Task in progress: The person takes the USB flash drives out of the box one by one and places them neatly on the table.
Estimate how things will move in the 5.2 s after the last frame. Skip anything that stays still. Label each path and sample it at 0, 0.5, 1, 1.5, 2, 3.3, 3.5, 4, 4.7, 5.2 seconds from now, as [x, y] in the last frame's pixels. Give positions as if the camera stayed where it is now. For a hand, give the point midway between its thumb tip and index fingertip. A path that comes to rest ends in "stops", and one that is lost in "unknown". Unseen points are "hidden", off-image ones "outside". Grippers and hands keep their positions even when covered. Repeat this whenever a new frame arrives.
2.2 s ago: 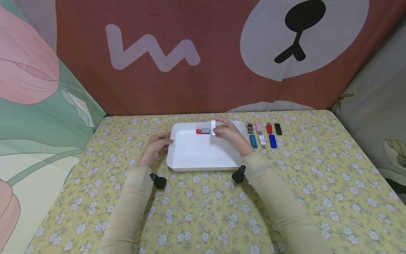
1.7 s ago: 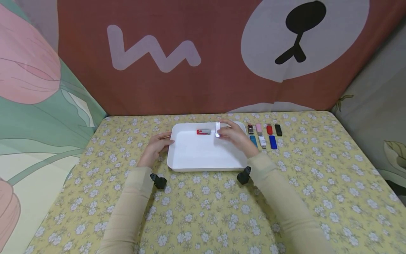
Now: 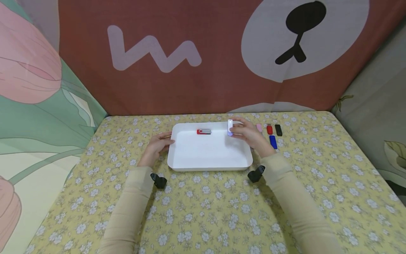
white and purple USB flash drive: [230, 128] [233, 128] [237, 127] [243, 127] [249, 127] [263, 131] [264, 132] [271, 134] [276, 135] [279, 137]
right hand: [232, 124] [236, 123] [240, 123] [244, 123] [251, 123] [265, 126] [266, 127] [273, 128] [278, 130] [281, 132]

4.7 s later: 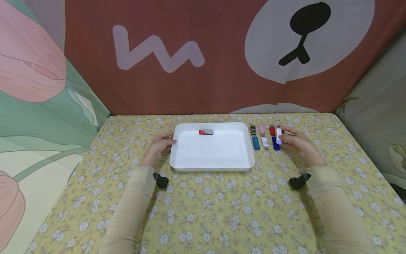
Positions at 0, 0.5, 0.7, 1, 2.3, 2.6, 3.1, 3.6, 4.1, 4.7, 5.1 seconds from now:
white and purple USB flash drive: [279, 136] [282, 138] [284, 139] [285, 140] [287, 144] stops
right hand: [281, 131] [283, 134] [285, 134] [285, 136] [289, 138] stops

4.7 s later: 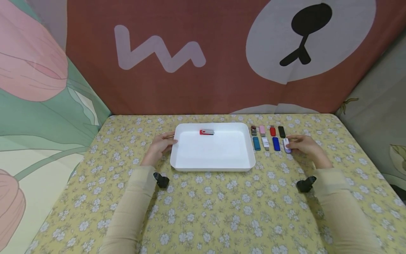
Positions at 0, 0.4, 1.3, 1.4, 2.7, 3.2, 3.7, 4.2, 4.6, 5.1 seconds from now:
right hand: [289, 141] [289, 141] [290, 141] [290, 140] [248, 124] [231, 124] [220, 125] [215, 127] stops

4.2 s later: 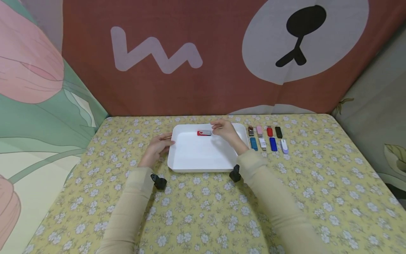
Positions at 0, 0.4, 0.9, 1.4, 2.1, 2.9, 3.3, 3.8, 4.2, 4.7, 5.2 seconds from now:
right hand: [213, 127] [212, 129] [211, 130] [210, 131] [209, 134] [210, 134] [209, 135] [209, 136] [208, 136] [208, 134] [210, 131]

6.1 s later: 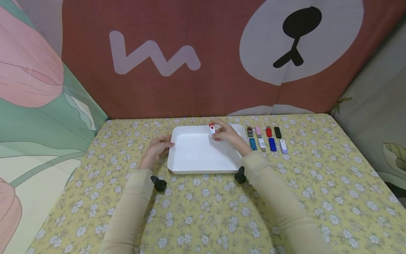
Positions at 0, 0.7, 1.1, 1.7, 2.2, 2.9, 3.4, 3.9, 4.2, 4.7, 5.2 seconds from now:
red and silver swivel USB flash drive: [213, 131] [221, 130] [228, 130] [239, 131] [250, 132] [262, 139] [271, 145] [278, 152] [281, 154] [285, 159] [289, 161]
right hand: [213, 128] [222, 128] [228, 128] [239, 128] [250, 129] [262, 135] [270, 141] [277, 146] [279, 148] [284, 154] [287, 156]

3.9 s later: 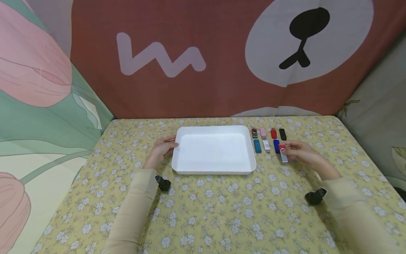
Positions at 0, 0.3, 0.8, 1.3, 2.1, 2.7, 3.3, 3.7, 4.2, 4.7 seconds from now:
red and silver swivel USB flash drive: [283, 154] [286, 156] [290, 162] [294, 163] stops
right hand: [282, 148] [284, 151] [289, 157] [292, 158] [293, 161] stops

